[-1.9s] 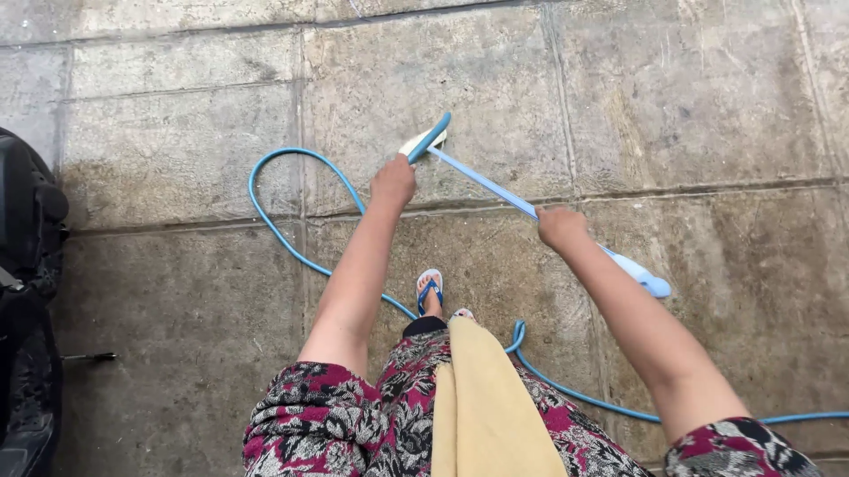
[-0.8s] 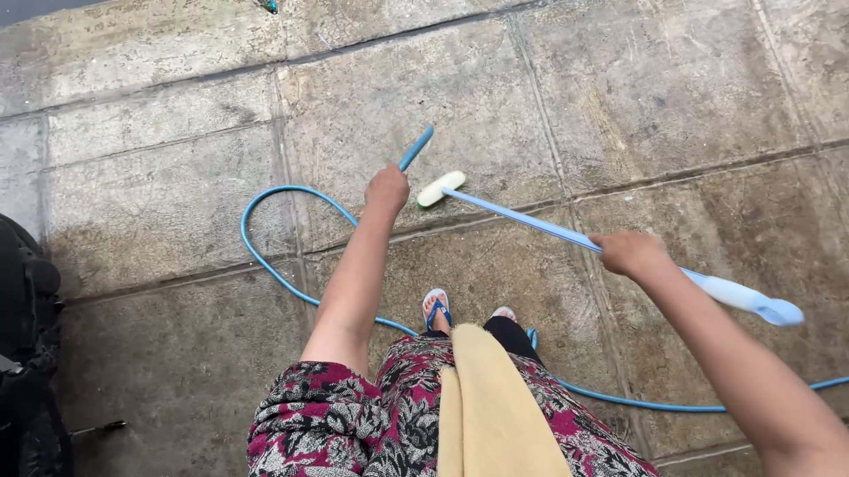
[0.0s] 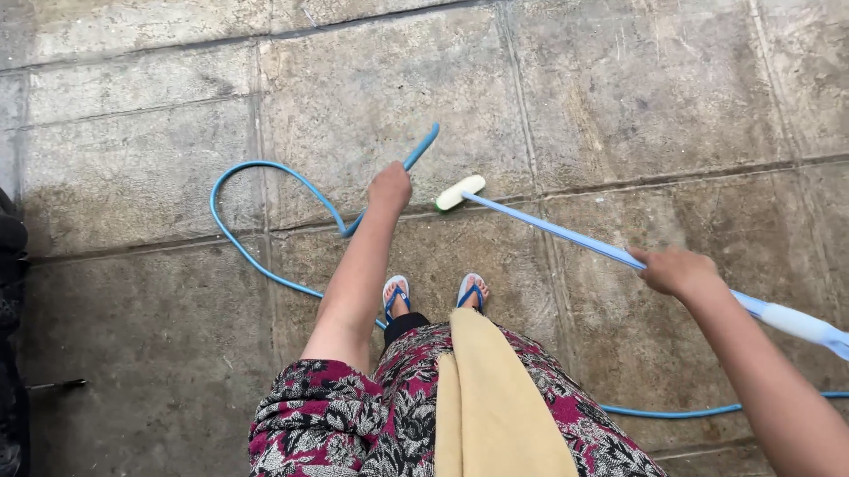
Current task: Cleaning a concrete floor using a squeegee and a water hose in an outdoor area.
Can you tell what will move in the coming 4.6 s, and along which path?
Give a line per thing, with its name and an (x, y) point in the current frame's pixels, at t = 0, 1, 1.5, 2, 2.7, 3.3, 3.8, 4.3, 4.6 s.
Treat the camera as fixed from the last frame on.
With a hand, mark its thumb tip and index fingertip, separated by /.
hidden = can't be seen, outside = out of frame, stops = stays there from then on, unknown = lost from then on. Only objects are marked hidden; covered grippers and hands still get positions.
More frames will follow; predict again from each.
blue garden hose: (414, 155) (479, 167) (478, 168) (487, 168) (481, 184) (513, 202) (507, 220) (499, 228) (494, 231)
floor brush with long light blue handle: (613, 252) (584, 231) (642, 257) (628, 249) (579, 262) (549, 293) (626, 353) (595, 330) (576, 322)
left hand: (404, 174)/(403, 179) (471, 182)/(460, 186) (470, 185)/(460, 189) (480, 184)/(468, 189) (472, 197)/(460, 198) (500, 210)/(484, 208) (492, 226)/(478, 223) (485, 235)/(472, 232) (478, 239)/(464, 237)
right hand: (645, 267)/(628, 249) (607, 246)/(593, 239) (672, 274)/(654, 267) (652, 263)/(639, 251) (602, 278)/(588, 265) (559, 315)/(553, 304) (640, 378)/(640, 362) (609, 352)/(597, 340) (590, 344)/(580, 331)

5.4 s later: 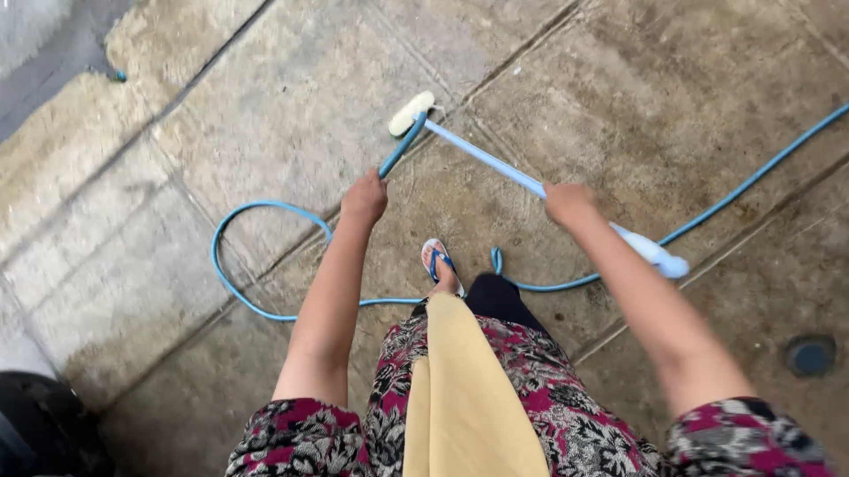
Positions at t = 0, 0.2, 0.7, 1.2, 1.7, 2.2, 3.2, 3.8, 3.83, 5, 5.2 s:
blue garden hose: (393, 159) (391, 183) (441, 269) (419, 304) (415, 344) (418, 379) outside outside outside outside outside
floor brush with long light blue handle: (533, 186) (549, 197) (608, 257) (601, 304) (630, 384) (627, 391) (567, 437) outside outside outside outside
left hand: (384, 178)/(376, 185) (386, 206)/(377, 212) (437, 290)/(427, 294) (417, 324)/(408, 325) (408, 364)/(399, 362) (415, 399)/(405, 398) outside outside outside outside outside
right hand: (555, 197)/(546, 193) (571, 212)/(565, 210) (634, 274)/(623, 255) (624, 329)/(619, 303) (653, 415)/(648, 381) (651, 421)/(648, 389) (599, 456)/(591, 432) outside outside outside outside

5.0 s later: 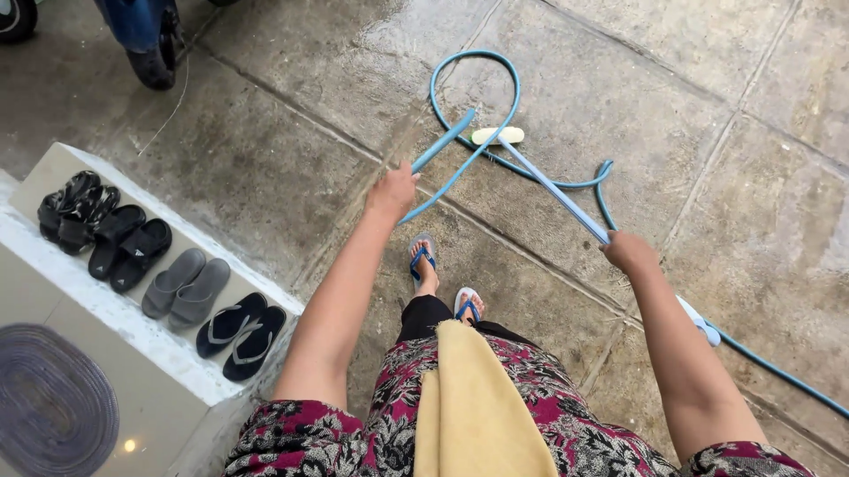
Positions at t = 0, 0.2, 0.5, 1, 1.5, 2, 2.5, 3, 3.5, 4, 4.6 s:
blue garden hose: (426, 156) (421, 159) (410, 170) (497, 160) (553, 237) (584, 370) outside outside outside outside (691, 392)
floor brush with long light blue handle: (590, 225) (591, 226) (586, 233) (612, 281) (603, 422) outside outside outside outside outside outside
left hand: (417, 177)/(409, 178) (409, 179)/(399, 181) (402, 189)/(391, 190) (480, 176)/(466, 168) (529, 239)/(518, 233) (562, 361)/(553, 347) outside outside outside outside/(606, 466) (666, 387)/(646, 371)
right hand: (601, 246)/(604, 239) (598, 249)/(601, 241) (597, 254)/(602, 243) (619, 308)/(627, 292) (591, 449)/(608, 445) outside outside outside outside outside outside

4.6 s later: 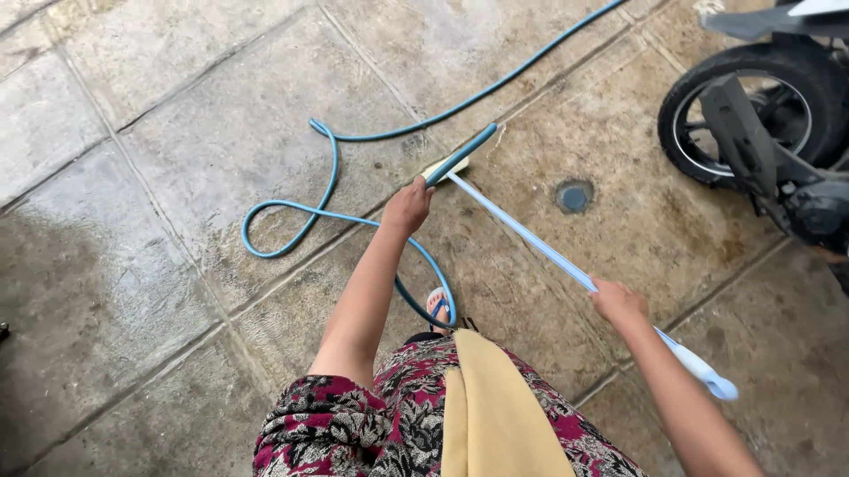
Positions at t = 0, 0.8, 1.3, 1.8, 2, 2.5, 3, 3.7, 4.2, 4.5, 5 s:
blue garden hose: (444, 168) (436, 130) (464, 78) (457, 60) (449, 37) outside outside outside outside outside outside
floor brush with long light blue handle: (573, 270) (509, 154) (510, 104) (542, 81) (553, 45) outside outside outside outside outside outside
left hand: (434, 187)/(422, 194) (428, 146)/(416, 155) (462, 97)/(452, 108) (458, 76)/(448, 91) (450, 52)/(439, 68) outside outside outside outside outside outside
right hand: (592, 288)/(591, 275) (528, 161)/(532, 164) (527, 104)/(527, 108) (555, 79)/(545, 83) (564, 47)/(553, 42) outside outside outside outside outside outside

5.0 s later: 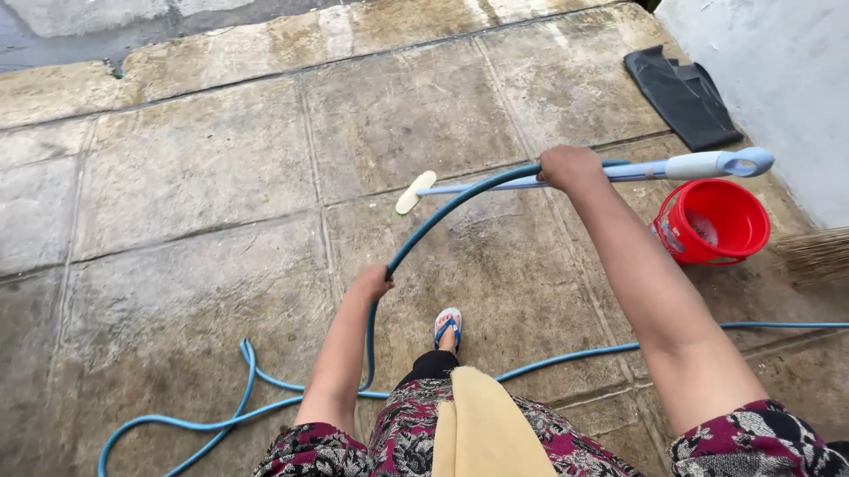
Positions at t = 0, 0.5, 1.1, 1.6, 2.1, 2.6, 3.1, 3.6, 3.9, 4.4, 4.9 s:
blue garden hose: (414, 238) (410, 201) (340, 196) (358, 208) (360, 199) (340, 180) (323, 174) (323, 142) (275, 180) (256, 178) (251, 196)
floor brush with long light blue handle: (557, 178) (483, 182) (385, 141) (413, 133) (425, 109) (417, 86) (372, 106) (337, 138) (334, 131) (358, 129) (318, 116)
left hand: (394, 284)/(391, 280) (393, 220)/(391, 218) (334, 221)/(336, 220) (353, 236)/(351, 230) (351, 232)/(350, 226) (336, 210)/(330, 206) (329, 177)/(324, 188) (330, 147)/(332, 159) (294, 184)/(296, 196) (268, 176)/(284, 185) (274, 187)/(276, 195)
right hand: (537, 176)/(551, 171) (465, 184)/(469, 179) (372, 152)/(381, 147) (399, 147)/(405, 142) (420, 105)/(426, 103) (404, 94)/(408, 91) (367, 115)/(361, 109) (342, 136)/(322, 126) (343, 126)/(337, 120) (383, 114)/(372, 117) (349, 96)/(335, 104)

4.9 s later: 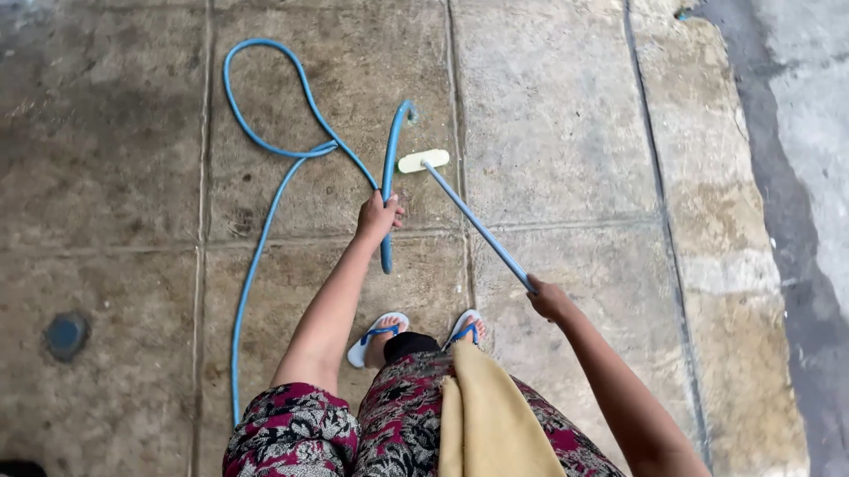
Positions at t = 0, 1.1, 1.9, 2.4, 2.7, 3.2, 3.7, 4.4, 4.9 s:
blue garden hose: (389, 172) (386, 292) (401, 378) (425, 373) (413, 370) (409, 306) (391, 241) (316, 182) (302, 192)
floor brush with long light blue handle: (504, 254) (524, 286) (488, 285) (478, 269) (492, 271) (526, 245) (498, 211) (443, 177) (426, 148)
left hand: (395, 198)/(394, 198) (392, 316)/(377, 310) (420, 396)/(410, 396) (443, 394)/(434, 394) (433, 387)/(425, 387) (429, 319)/(426, 324) (406, 250)/(404, 262) (330, 188)/(336, 206) (316, 198)/(323, 215)
right hand: (523, 298)/(522, 277) (561, 318)/(552, 298) (515, 304)/(511, 287) (512, 285)/(502, 266) (528, 284)/(516, 268) (566, 260)/(555, 245) (532, 225)/(524, 211) (472, 188)/(473, 186) (465, 161)/(460, 149)

